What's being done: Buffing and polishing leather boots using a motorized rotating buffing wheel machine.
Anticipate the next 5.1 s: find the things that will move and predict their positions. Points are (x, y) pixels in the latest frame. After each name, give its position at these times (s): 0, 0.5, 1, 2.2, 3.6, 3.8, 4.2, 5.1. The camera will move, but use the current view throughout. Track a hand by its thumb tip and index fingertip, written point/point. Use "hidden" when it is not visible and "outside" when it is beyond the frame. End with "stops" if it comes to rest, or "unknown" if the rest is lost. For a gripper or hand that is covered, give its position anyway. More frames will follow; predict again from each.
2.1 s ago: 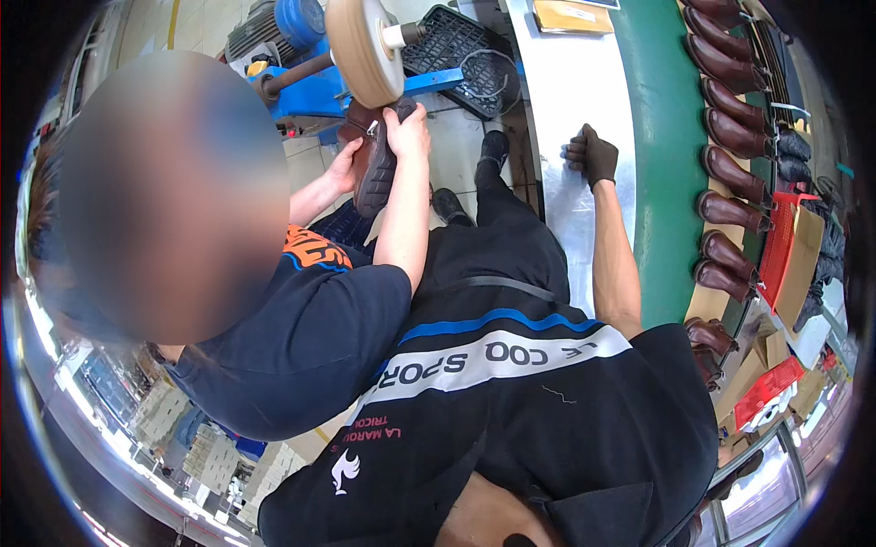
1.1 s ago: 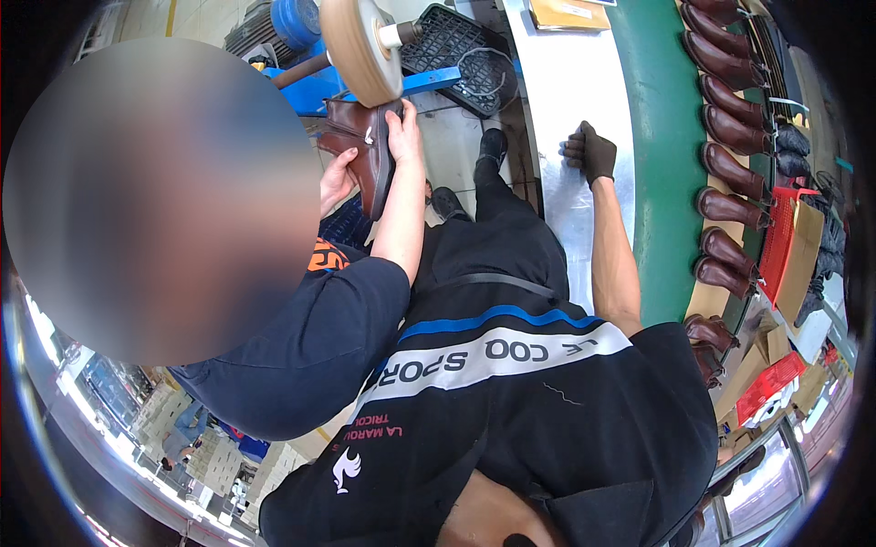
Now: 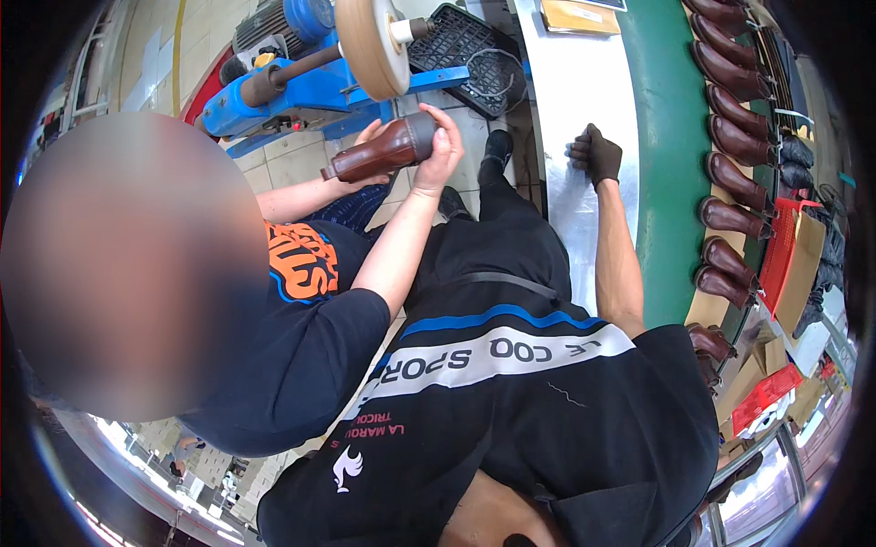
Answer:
brown leather ankle boot: (383, 148) (383, 148) (383, 148) (383, 148) (383, 148) (383, 148) (383, 148) (629, 160)
left hand: (424, 127)/(419, 111) (463, 135)/(472, 123) (477, 128)/(484, 116) (535, 116)/(565, 110) (598, 137)/(622, 143) (607, 162)/(628, 157) (541, 159)/(556, 161) (629, 199)/(646, 213)
right hand: (589, 126)/(578, 141) (589, 125)/(579, 139) (590, 125)/(579, 139) (577, 150)/(573, 148) (592, 192)/(580, 206) (572, 184)/(565, 195) (583, 183)/(569, 191) (592, 161)/(626, 189)

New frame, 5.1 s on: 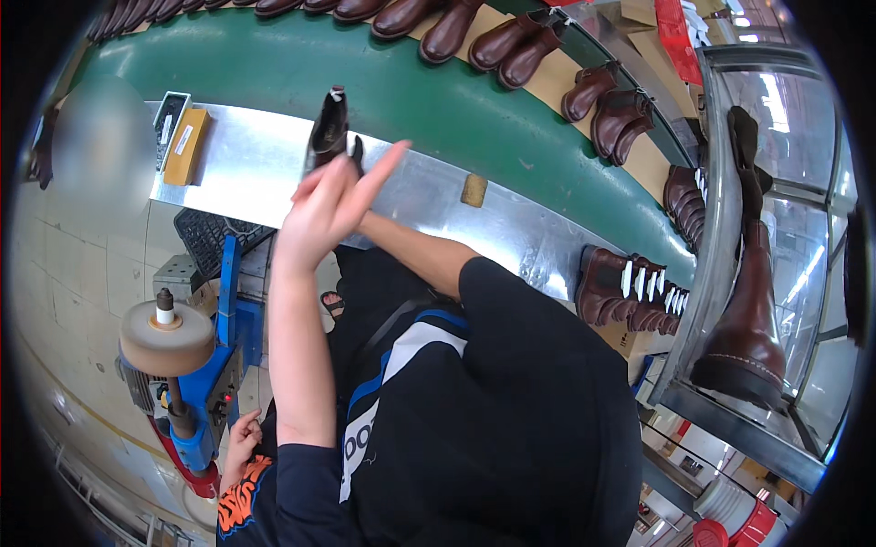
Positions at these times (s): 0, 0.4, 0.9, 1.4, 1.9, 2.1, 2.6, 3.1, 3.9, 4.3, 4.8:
brown leather ankle boot: (328, 137) (429, 138) (546, 110) (585, 88) (550, 80) (558, 79) (563, 76) (571, 77) stops
brown leather ankle boot: (528, 55) (528, 55) (528, 55) (528, 55) (528, 55) (528, 55) (528, 55) (528, 55) (528, 55) (535, 41) (417, 82)
left hand: (332, 176)/(363, 152) (210, 353)/(200, 347) (251, 426)/(246, 419) (264, 428)/(261, 413) (282, 449)/(282, 433) (282, 442)/(283, 425) (269, 442)/(271, 424) (275, 459)/(275, 439) (290, 367)/(287, 357) (293, 359)/(290, 362) (307, 284)/(293, 258)
right hand: (328, 172)/(375, 137) (420, 136)/(454, 119) (535, 109)/(552, 110) (556, 104)/(573, 99) (535, 112)/(555, 116) (521, 101)/(554, 107) (534, 95)/(558, 113) (499, 125)/(521, 127) (506, 87)/(521, 92) (536, 70)/(527, 74) (426, 172)/(403, 132)

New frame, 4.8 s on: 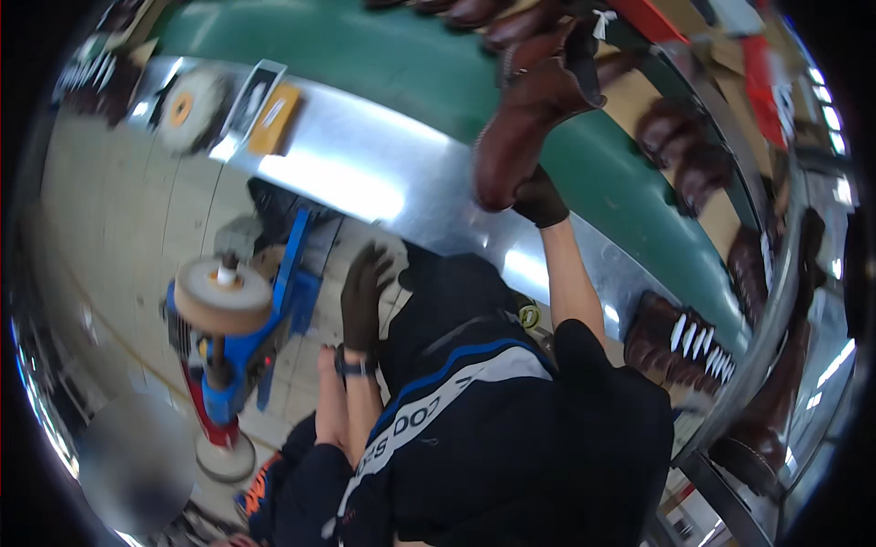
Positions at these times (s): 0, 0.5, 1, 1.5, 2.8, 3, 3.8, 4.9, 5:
brown leather ankle boot: (531, 120) (314, 307) (325, 294) (337, 250) (315, 177) (312, 149) (337, 125) (135, 88) (139, 77)
brown leather ankle boot: (603, 73) (598, 74) (593, 76) (597, 83) (401, 123) (390, 130) (381, 144) (147, 95) (150, 89)
left hand: (379, 277)/(369, 249) (348, 336)/(316, 296) (295, 310)/(291, 298) (340, 287)/(324, 259) (393, 211)/(369, 195) (405, 186)/(375, 172) (385, 172)/(369, 181) (151, 92)/(150, 86) (152, 91)/(151, 82)
right hand: (516, 196)/(498, 151) (390, 243)/(377, 218) (585, 60)/(600, 63) (613, 74)/(627, 65) (358, 175)/(348, 156) (449, 95)/(452, 79) (453, 180)/(452, 173) (473, 210)/(476, 203) (466, 206)/(471, 199)

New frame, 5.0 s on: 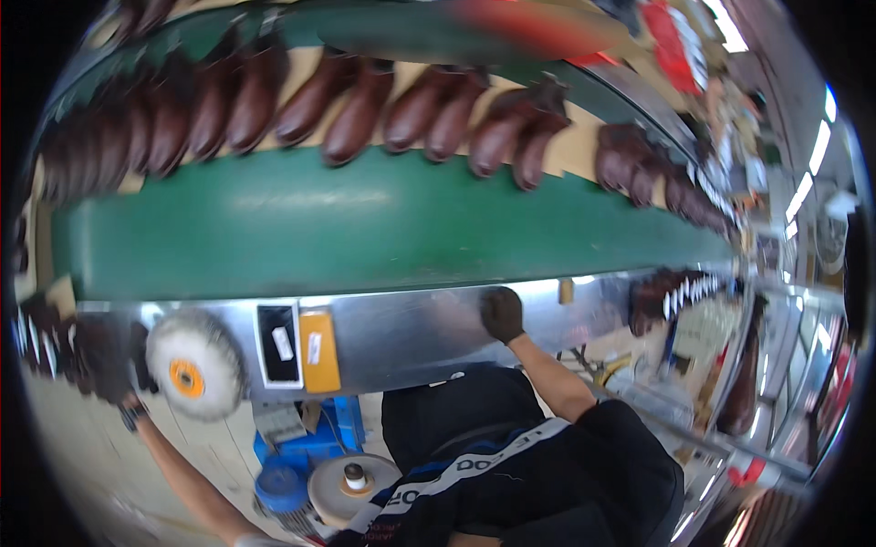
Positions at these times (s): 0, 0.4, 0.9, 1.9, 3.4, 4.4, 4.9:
pair of brown leather boots: (517, 134) (520, 135) (544, 208) (618, 297) stops
brown leather ankle boot: (456, 115) (456, 115) (460, 108) (590, 264) (571, 308) stops
brown leather ankle boot: (418, 107) (418, 107) (415, 98) (550, 265) hidden hidden hidden
yellow polishing wax bar: (319, 351) (319, 351) (319, 351) (319, 351) (319, 351) (346, 337) (439, 444)
left hand: (117, 346)/(107, 335) (237, 334)/(221, 316) (432, 99)/(446, 65) (603, 242)/(590, 228) (511, 479)/(507, 459) (442, 422)/(432, 413) (422, 437)/(416, 423)
right hand: (486, 303)/(487, 296) (539, 135)/(553, 105) (554, 208)/(552, 198) (573, 289)/(580, 280) (457, 291)/(460, 273) (366, 321)/(338, 305) (442, 443)/(411, 427)

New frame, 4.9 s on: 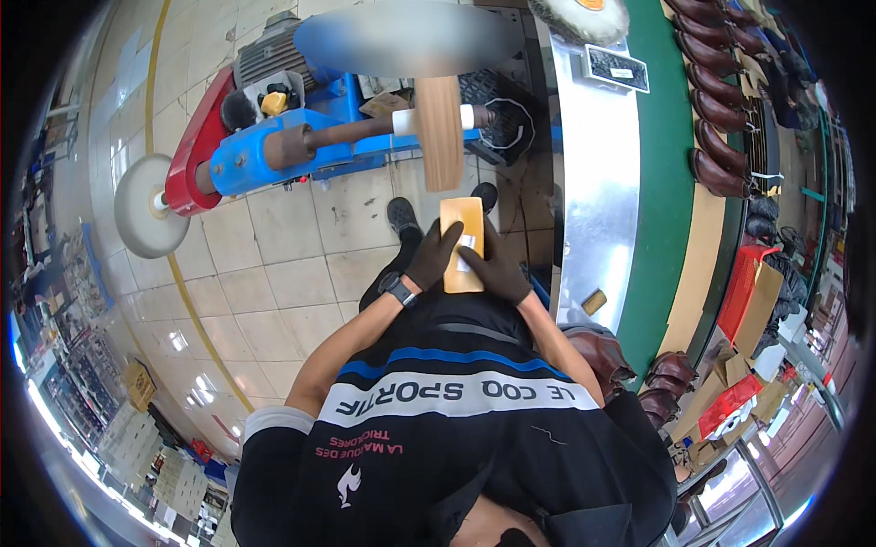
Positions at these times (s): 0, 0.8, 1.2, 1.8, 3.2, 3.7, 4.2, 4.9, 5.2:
brown leather ankle boot: (597, 356) (597, 356) (597, 356) (597, 356) (631, 197) (482, 258) (466, 226) (451, 261) (439, 222)
yellow polishing wax bar: (463, 245) (454, 219) (451, 223) (445, 219) hidden (611, 179) stops
left hand: (459, 224)/(458, 218) (454, 203)/(448, 197) (453, 204)/(444, 196) (444, 201)/(439, 193) (651, 198)/(643, 121) (430, 183)/(468, 192) (402, 147)/(441, 153) (404, 182)/(442, 190) (416, 159)/(438, 159)
right hand: (464, 249)/(474, 209) (462, 228)/(470, 197) (459, 228)/(470, 195) (453, 227)/(466, 193) (701, 246)/(713, 244) (481, 306)/(484, 288) (447, 249)/(449, 239) (443, 297)/(462, 253) (437, 250)/(459, 198)

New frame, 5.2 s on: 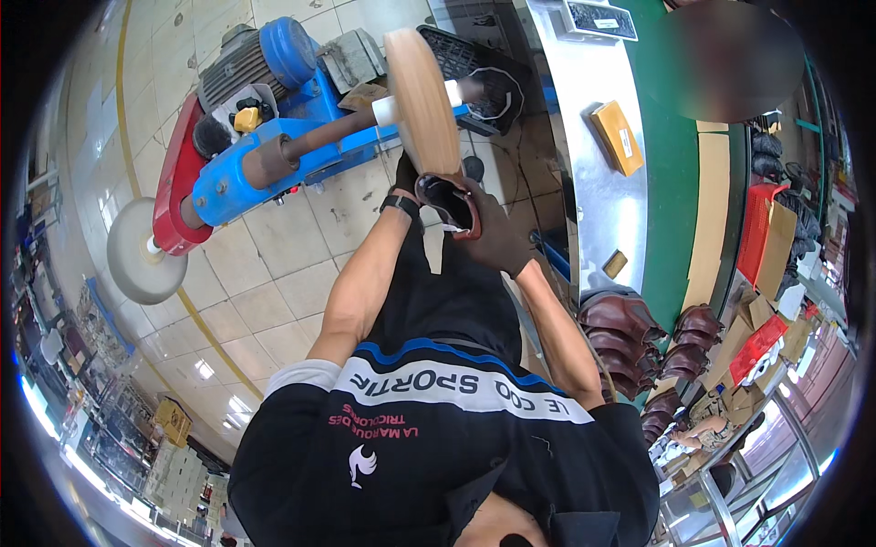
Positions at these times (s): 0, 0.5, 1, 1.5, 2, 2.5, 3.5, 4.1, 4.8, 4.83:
brown leather ankle boot: (446, 205) (442, 260) (417, 219) (455, 263) (460, 205) (489, 254) (500, 231) (478, 211) stops
left hand: (412, 145)/(435, 141) (409, 187)/(444, 184) (426, 158)/(463, 157) (425, 190)/(465, 192) (422, 145)/(441, 141) (414, 197)/(435, 190) (470, 285)/(468, 249) (448, 228)/(433, 191) (507, 155)/(493, 118) (504, 157)/(491, 119)
right hand: (450, 237)/(464, 179) (461, 299)/(468, 240) (447, 228)/(452, 197) (485, 313)/(497, 249) (458, 240)/(461, 241) (522, 277)/(521, 250) (539, 230)/(548, 209) (544, 211)/(525, 199) (504, 230)/(475, 216) (501, 230)/(472, 216)

